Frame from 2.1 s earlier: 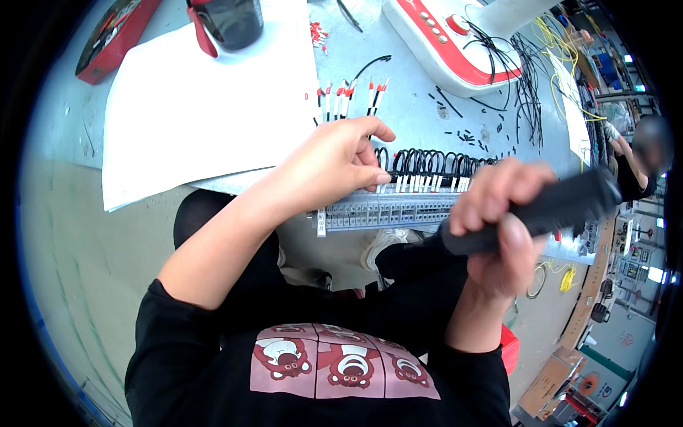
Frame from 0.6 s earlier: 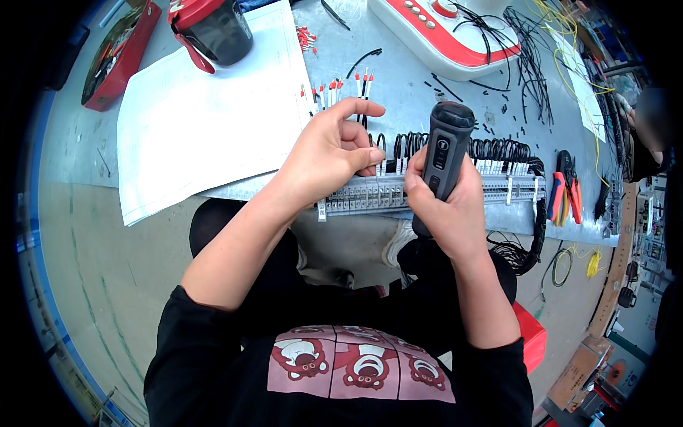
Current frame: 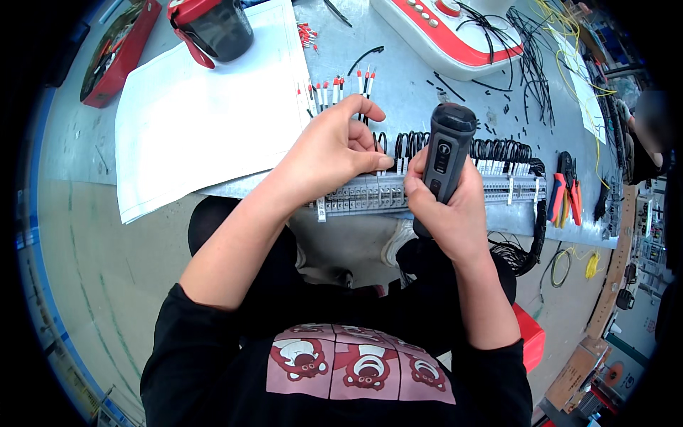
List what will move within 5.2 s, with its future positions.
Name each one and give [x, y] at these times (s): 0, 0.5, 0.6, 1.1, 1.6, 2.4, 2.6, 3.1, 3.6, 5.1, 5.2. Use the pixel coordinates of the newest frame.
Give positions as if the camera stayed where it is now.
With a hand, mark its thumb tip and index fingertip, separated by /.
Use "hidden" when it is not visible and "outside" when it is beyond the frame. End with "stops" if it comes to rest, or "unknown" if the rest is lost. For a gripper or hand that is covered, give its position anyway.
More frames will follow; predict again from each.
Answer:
black electric screwdriver: [444, 167] [485, 173] [525, 200] [501, 253] [495, 224] [506, 233] [500, 234] [486, 228] [482, 221] [461, 162] [461, 162]
left hand: [382, 160]/[382, 122] [378, 167]/[376, 123] [373, 192]/[378, 138] [375, 215]/[392, 169] [376, 211]/[392, 169] [376, 209]/[392, 167] [375, 210]/[394, 169] [379, 206]/[393, 166] [378, 204]/[388, 171] [367, 129]/[358, 116] [370, 127]/[359, 122]
right hand: [408, 182]/[417, 165] [444, 177]/[460, 157] [503, 197]/[527, 162] [444, 254]/[515, 208] [415, 228]/[474, 182] [460, 227]/[505, 194] [448, 223]/[495, 192] [437, 205]/[491, 171] [403, 203]/[458, 171] [423, 163]/[439, 146] [423, 163]/[439, 146]

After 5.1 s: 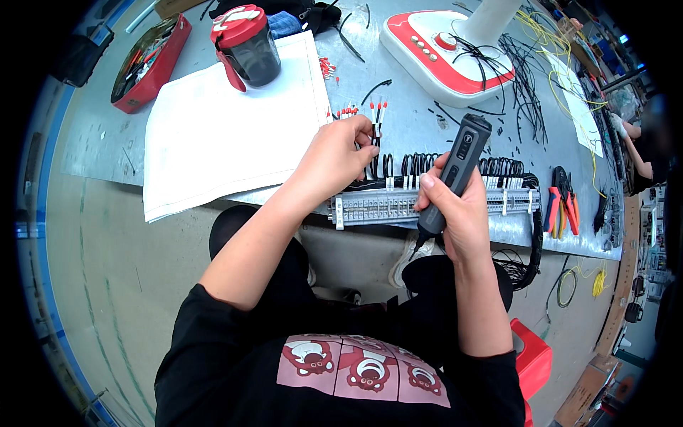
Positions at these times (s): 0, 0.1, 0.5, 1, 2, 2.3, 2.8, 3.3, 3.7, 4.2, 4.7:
black electric screwdriver: [456, 174] [455, 174] [456, 175] [455, 175] [457, 175] [455, 175] [453, 172] [466, 175] [469, 174] [468, 162] [448, 167]
bunch of black wires with white sleeves and red ferrules: [377, 128] [377, 129] [368, 125] [366, 126] [377, 123] [369, 123] [363, 122] [393, 139] [416, 159] [426, 165] [426, 168]
left hand: [377, 150]/[370, 140] [380, 149]/[370, 144] [380, 134]/[371, 138] [371, 124]/[367, 118] [379, 138]/[366, 133] [380, 134]/[379, 133] [375, 136]/[378, 135] [393, 151]/[389, 137] [403, 166]/[397, 158] [409, 170]/[401, 165] [412, 168]/[406, 162]
right hand: [423, 175]/[437, 163] [423, 175]/[437, 163] [424, 176]/[437, 164] [425, 175]/[436, 163] [425, 177]/[436, 165] [424, 178]/[435, 166] [422, 178]/[434, 163] [441, 177]/[450, 163] [445, 178]/[453, 163] [444, 164]/[452, 150] [427, 173]/[434, 158]

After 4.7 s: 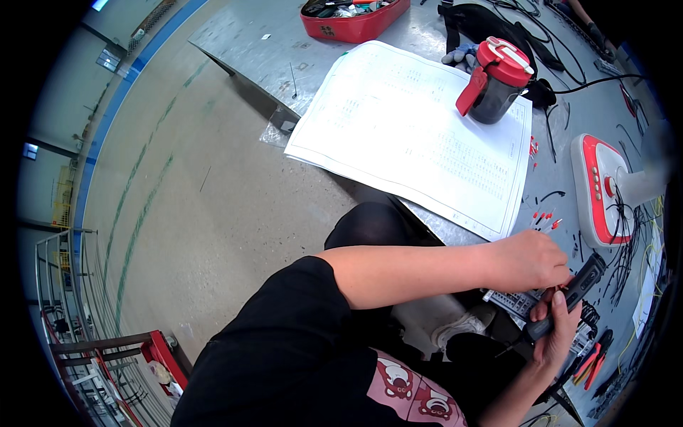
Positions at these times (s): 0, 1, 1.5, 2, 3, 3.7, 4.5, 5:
black electric screwdriver: [569, 296] [560, 301] [565, 299] [563, 298] [565, 296] [559, 297] [550, 285] [550, 286]
bunch of black wires with white sleeves and red ferrules: [555, 286] [545, 278] [552, 272] [548, 278] [542, 285] [530, 281] stops
left hand: [550, 281]/[550, 275] [530, 267]/[541, 268] [545, 267]/[553, 260] [548, 267]/[547, 268] [539, 284]/[539, 278] [538, 275]/[537, 275] [533, 268]/[533, 260] [535, 271]/[533, 261]
right hand: [557, 292]/[562, 281] [537, 299]/[550, 287] [540, 297]/[554, 286] [540, 298]/[555, 285] [541, 299]/[556, 284] [530, 299]/[545, 286] [517, 299]/[538, 272] [517, 299]/[538, 271]

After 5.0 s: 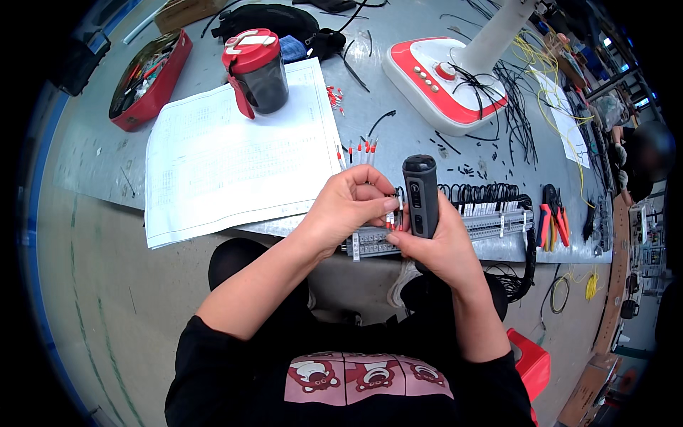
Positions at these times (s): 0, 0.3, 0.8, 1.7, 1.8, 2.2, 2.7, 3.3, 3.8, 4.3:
black electric screwdriver: [423, 203] [425, 201] [425, 204] [444, 207] [447, 207] [462, 208] [462, 202] [464, 200] [461, 203] [450, 210]
bunch of black wires with white sleeves and red ferrules: [393, 213] [395, 211] [396, 215] [390, 207] [389, 203] [406, 205] [411, 207] [422, 208] [417, 210] [409, 215]
left hand: [395, 201]/[389, 194] [397, 198]/[395, 190] [403, 200]/[405, 196] [396, 192]/[402, 196] [394, 189]/[401, 195] [406, 190]/[408, 195] [409, 190]/[419, 204] [421, 225]/[418, 216] [422, 231]/[421, 220] [410, 237]/[418, 212]
right hand: [392, 239]/[401, 198] [395, 238]/[401, 194] [393, 238]/[401, 196] [417, 212]/[424, 201] [419, 213]/[426, 201] [438, 209]/[444, 200] [449, 208]/[452, 194] [451, 207]/[452, 192] [450, 209]/[453, 196] [422, 225]/[432, 208]

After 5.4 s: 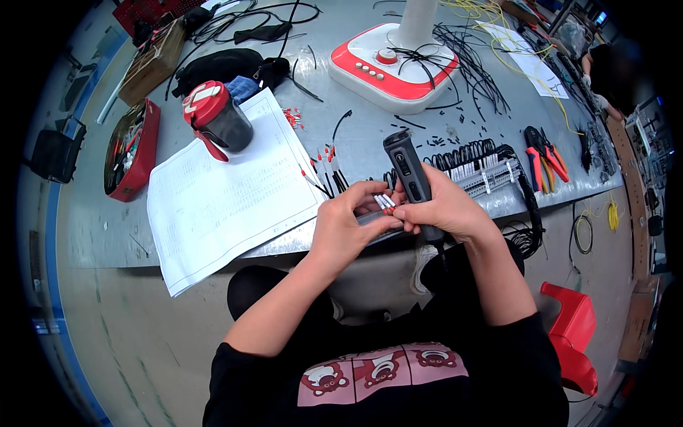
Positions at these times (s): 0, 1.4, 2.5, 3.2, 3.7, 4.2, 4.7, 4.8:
black electric screwdriver: [413, 181] [400, 191] [407, 186] [407, 182] [410, 180] stops
left hand: [395, 222]/[382, 188] [383, 204]/[374, 196] [371, 193]/[386, 186] [381, 193]/[387, 188] [372, 190]/[378, 187] [380, 192]/[380, 187] [352, 185]/[356, 181] [330, 179]/[336, 174]
right hand: [400, 214]/[398, 189] [389, 228]/[396, 198] [393, 222]/[392, 190] [393, 220]/[392, 190] [395, 216]/[392, 186] stops

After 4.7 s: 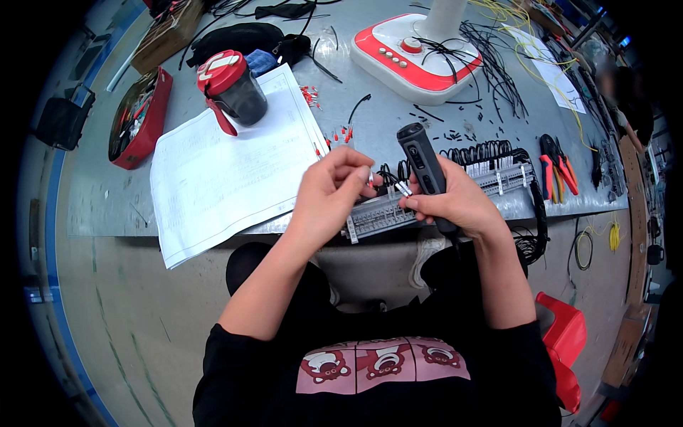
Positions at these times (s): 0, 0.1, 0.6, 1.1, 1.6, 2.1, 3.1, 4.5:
black electric screwdriver: [428, 173] [429, 173] [430, 172] [448, 173] [453, 171] [455, 170] [453, 173] [458, 194]
bunch of black wires with white sleeves and red ferrules: [400, 187] [400, 187] [398, 185] [411, 182] [428, 180] [431, 180] [429, 182] [377, 167]
left hand: [365, 169]/[369, 165] [344, 160]/[349, 156] [357, 179]/[362, 165] [375, 196]/[374, 182] [286, 206]/[282, 191] [245, 226]/[225, 201] [247, 223]/[221, 198] [358, 176]/[363, 158]
right hand: [406, 203]/[414, 181] [406, 203]/[414, 182] [408, 200]/[418, 179] [427, 195]/[433, 169] [433, 197]/[438, 169] [435, 196]/[442, 169] [434, 198]/[442, 172] [435, 212]/[443, 196]

